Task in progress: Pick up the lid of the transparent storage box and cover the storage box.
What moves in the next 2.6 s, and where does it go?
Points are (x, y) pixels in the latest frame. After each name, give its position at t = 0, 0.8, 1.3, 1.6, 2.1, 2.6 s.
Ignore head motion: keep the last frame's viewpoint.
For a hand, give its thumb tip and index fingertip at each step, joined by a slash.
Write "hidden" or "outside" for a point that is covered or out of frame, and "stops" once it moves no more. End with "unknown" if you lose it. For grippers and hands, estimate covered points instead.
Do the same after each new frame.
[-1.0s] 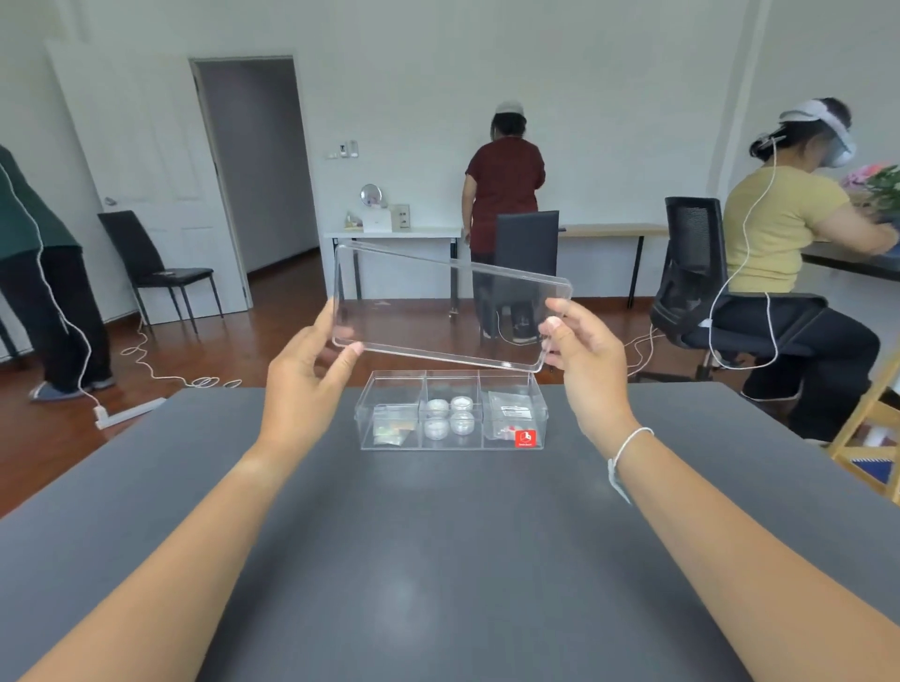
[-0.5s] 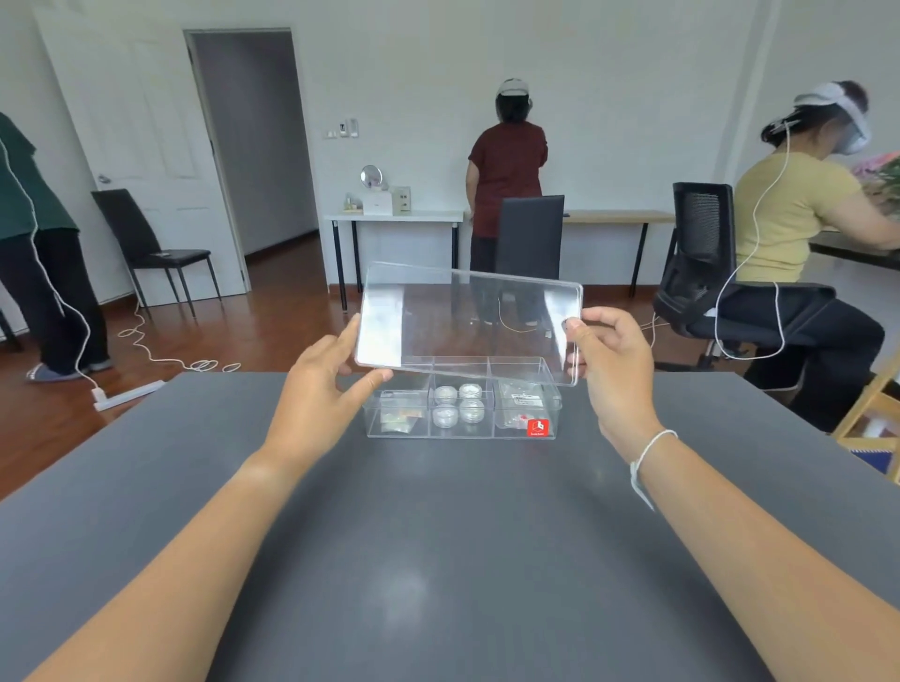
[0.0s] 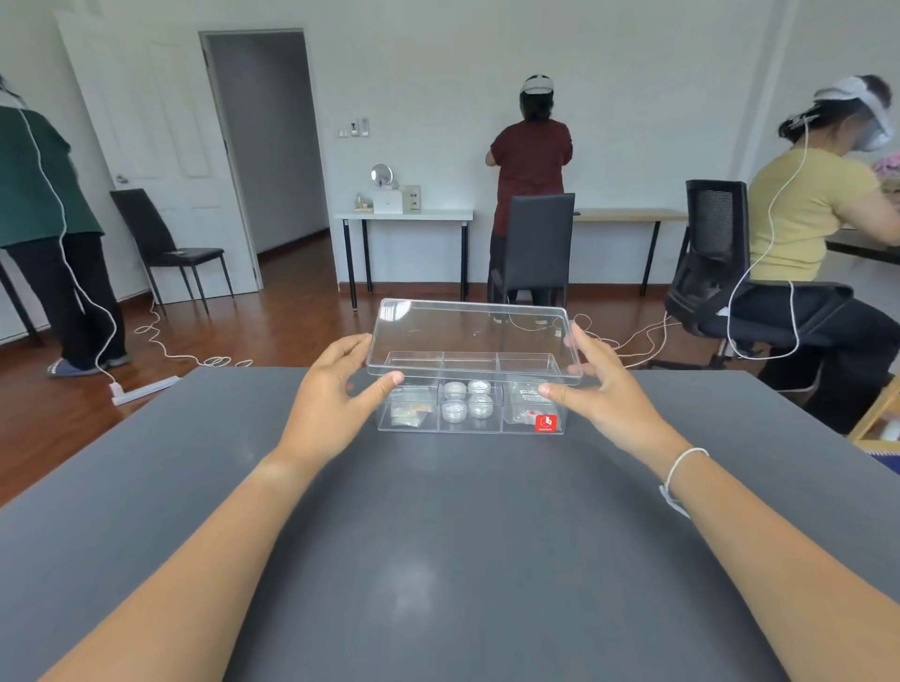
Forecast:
transparent plastic box lid: (474, 340) (472, 367) (472, 373) stops
left hand: (395, 369)/(375, 327) (400, 388)/(401, 367) (404, 392)/(404, 378) (403, 396)/(408, 381) (401, 398)/(407, 380) (400, 414)/(400, 391)
right hand: (537, 384)/(567, 319) (534, 392)/(554, 348) (535, 396)/(550, 352) (533, 402)/(552, 356) (534, 403)/(552, 354) (535, 414)/(559, 365)

